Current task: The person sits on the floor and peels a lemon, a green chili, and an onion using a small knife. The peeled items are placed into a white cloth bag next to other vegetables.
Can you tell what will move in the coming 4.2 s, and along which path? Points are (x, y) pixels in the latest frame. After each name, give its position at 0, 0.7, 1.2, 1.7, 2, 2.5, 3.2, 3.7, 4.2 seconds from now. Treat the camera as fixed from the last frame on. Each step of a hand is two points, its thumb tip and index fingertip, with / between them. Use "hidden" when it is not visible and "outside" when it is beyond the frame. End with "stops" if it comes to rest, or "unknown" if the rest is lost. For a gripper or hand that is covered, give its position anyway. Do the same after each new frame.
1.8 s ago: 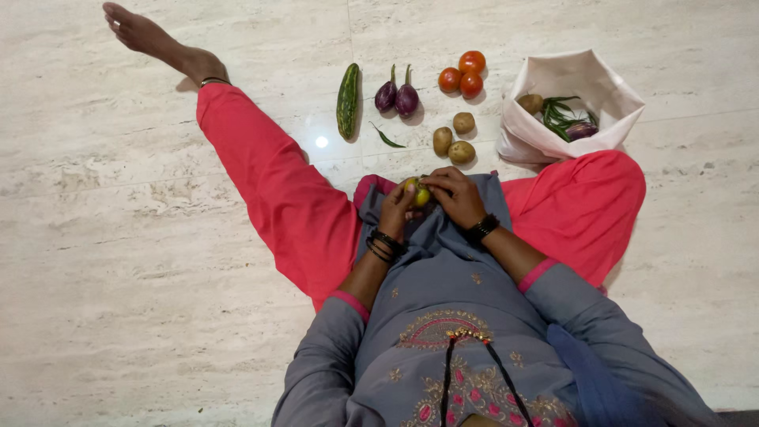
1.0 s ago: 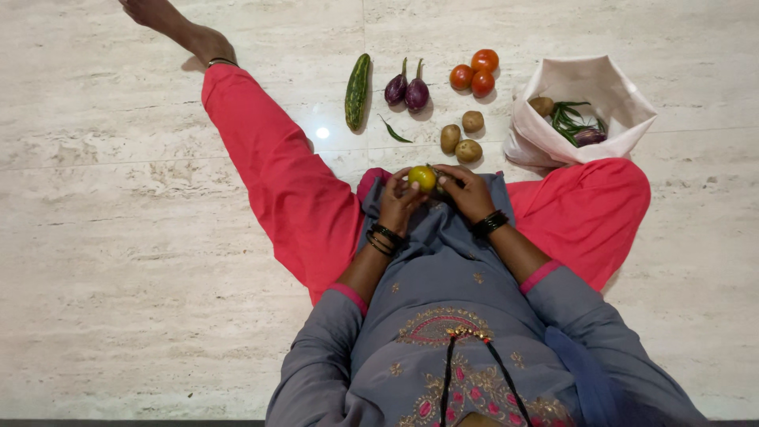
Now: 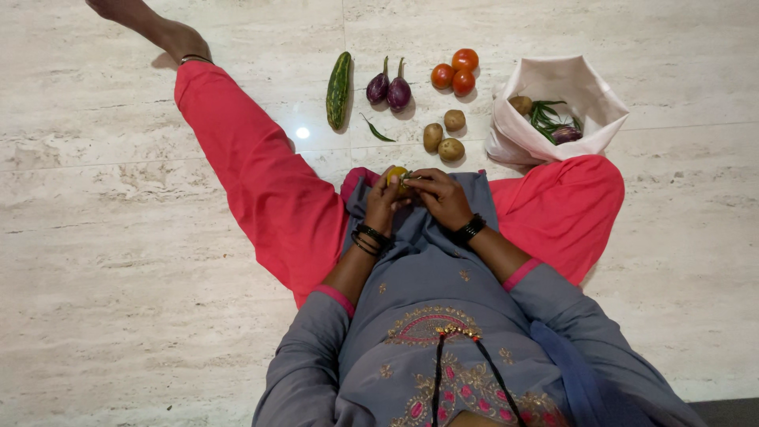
yellow-green round fruit with stem: (398, 181) (404, 185) (404, 182) (414, 194) (410, 186) (411, 188) (411, 184) (407, 182) (405, 181)
left hand: (394, 177)/(399, 166) (399, 180)/(406, 175) (403, 185)/(400, 173) (419, 199)/(408, 180) (411, 189)/(403, 173) (413, 194)/(405, 179) (411, 187)/(408, 175) (404, 182)/(409, 170) (400, 181)/(403, 169)
right hand: (421, 191)/(408, 181) (426, 188)/(417, 174) stops

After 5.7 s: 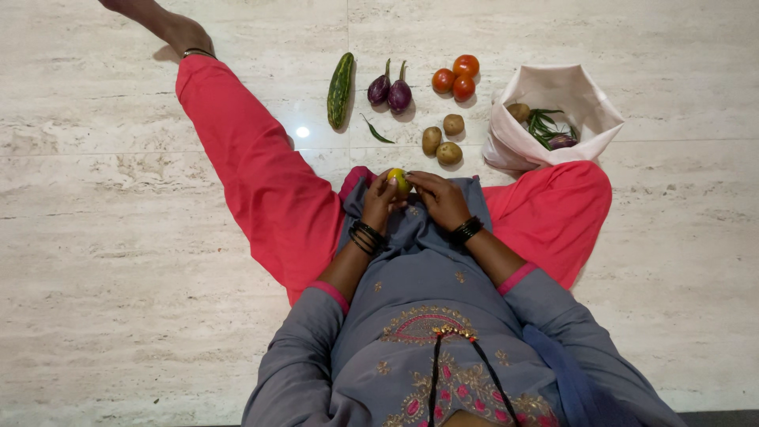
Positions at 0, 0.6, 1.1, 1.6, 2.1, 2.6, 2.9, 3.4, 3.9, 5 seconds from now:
yellow-green round fruit with stem: (397, 183) (398, 183) (394, 178) (406, 183) (408, 181) (407, 185) (407, 181) (414, 190) (398, 178) (407, 182)
left hand: (393, 180)/(396, 171) (394, 179)/(394, 172) (390, 179)/(386, 166) (400, 182)/(403, 171) (401, 183)/(403, 168) (394, 179)/(399, 171) (397, 179)/(399, 168) (408, 187)/(412, 176) (392, 180)/(394, 169) (398, 179)/(401, 172)

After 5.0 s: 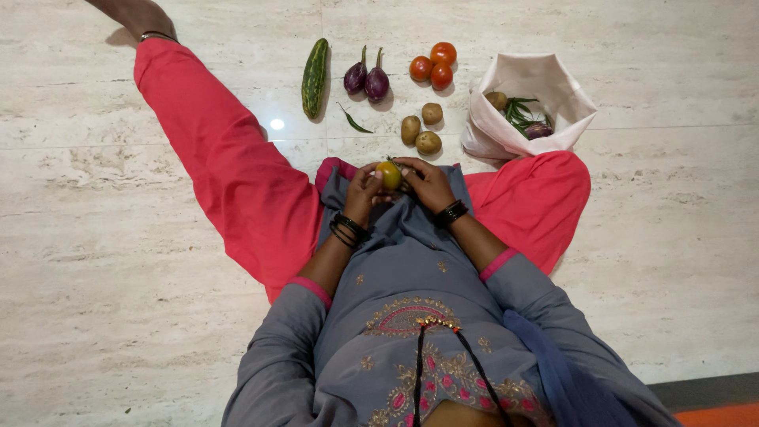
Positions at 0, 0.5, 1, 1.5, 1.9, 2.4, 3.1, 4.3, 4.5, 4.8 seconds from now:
yellow-green round fruit with stem: (388, 176) (391, 181) (375, 171) (383, 176) (389, 183) (374, 172) (383, 175) (380, 175) (370, 171) (391, 185)
left hand: (378, 172)/(381, 165) (383, 176)/(390, 169) (367, 169)/(368, 164) (375, 176)/(374, 166) (384, 180)/(381, 167) (370, 174)/(366, 159) (379, 178)/(373, 164) (377, 176)/(376, 164) (369, 171)/(370, 159) (386, 185)/(384, 172)

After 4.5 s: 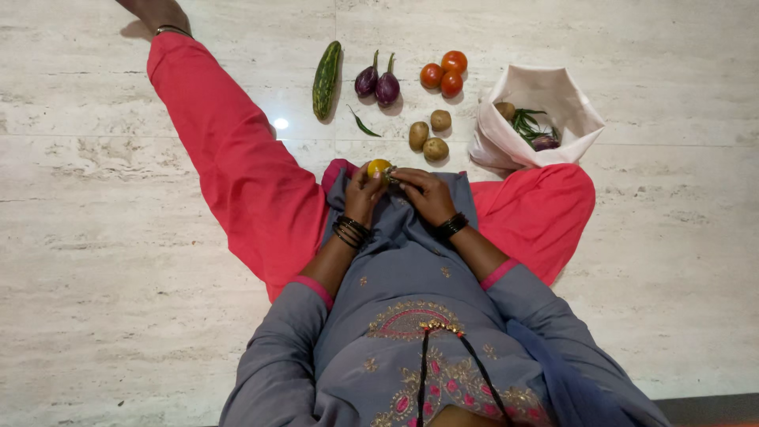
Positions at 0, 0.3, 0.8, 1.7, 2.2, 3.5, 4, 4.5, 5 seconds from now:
yellow-green round fruit with stem: (379, 172) (399, 187) (384, 174) (398, 190) (386, 184) (385, 184) (400, 194) (376, 176) (385, 183)
left hand: (378, 172)/(380, 161) (395, 187)/(393, 174) (385, 185)/(378, 165) (398, 195)/(395, 178) (388, 189)/(378, 173) (386, 187)/(379, 173) (399, 195)/(395, 179) (375, 178)/(367, 166) (387, 184)/(377, 172)
right hand: (403, 186)/(395, 172) (411, 176)/(402, 165) (408, 185)/(399, 174) (416, 179)/(417, 158) (407, 195)/(402, 179) (409, 189)/(401, 176) (412, 182)/(404, 171) (401, 190)/(395, 179) (410, 182)/(402, 172)

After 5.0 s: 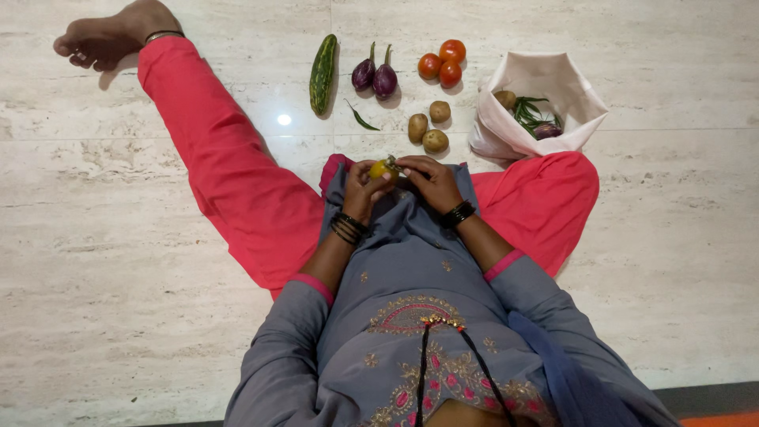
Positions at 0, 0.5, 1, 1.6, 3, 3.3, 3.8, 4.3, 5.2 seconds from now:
yellow-green round fruit with stem: (383, 174) (388, 182) (367, 183) (384, 184) (393, 183) (378, 175) (375, 171) (391, 180) (399, 183)
left hand: (385, 176)/(375, 164) (388, 186)/(386, 164) (366, 184)/(359, 172) (379, 188)/(379, 170) (382, 179)/(385, 171) (365, 174)/(367, 171) (363, 171)/(366, 167) (384, 179)/(389, 171) (395, 188)/(390, 172)
right hand: (407, 172)/(399, 162) (404, 172)/(399, 160) (394, 187)/(385, 174) (398, 180)/(394, 167) (409, 173)/(404, 162) (401, 185)/(394, 172) (400, 185)/(396, 170) (408, 179)/(402, 169) (411, 171)/(404, 162)

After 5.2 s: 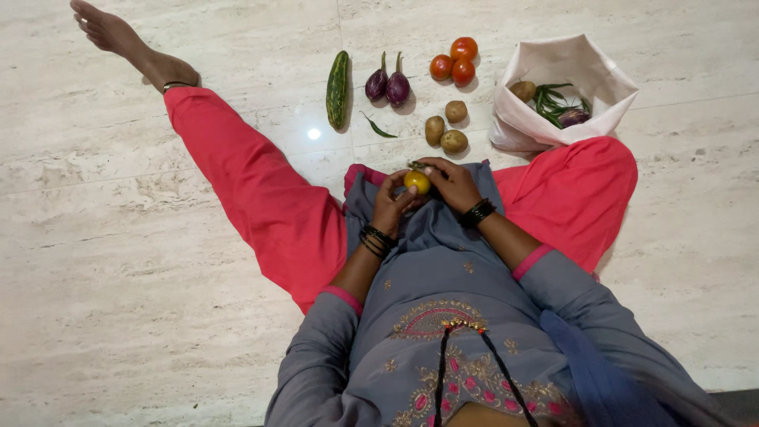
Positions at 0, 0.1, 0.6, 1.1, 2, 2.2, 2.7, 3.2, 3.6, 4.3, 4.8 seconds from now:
yellow-green round fruit with stem: (416, 183) (411, 178) (413, 185) (393, 173) (407, 179) (399, 172) (401, 182) (390, 173) (400, 178) (404, 181) (409, 188)
left hand: (413, 188)/(408, 172) (406, 182)/(401, 169) (411, 189)/(408, 175) (391, 178)/(385, 165) (404, 186)/(399, 167) (397, 182)/(389, 163) (400, 182)/(399, 165) (387, 175)/(379, 168) (399, 182)/(395, 168) (405, 187)/(397, 174) (412, 193)/(405, 177)
right hand: (426, 170)/(419, 161) (428, 169)/(423, 160) (423, 176)/(416, 169) (415, 176)/(408, 161) (416, 173)/(410, 162) (418, 171)/(415, 159) (417, 175)/(409, 166) (410, 178)/(406, 166) (417, 169)/(412, 161) stops

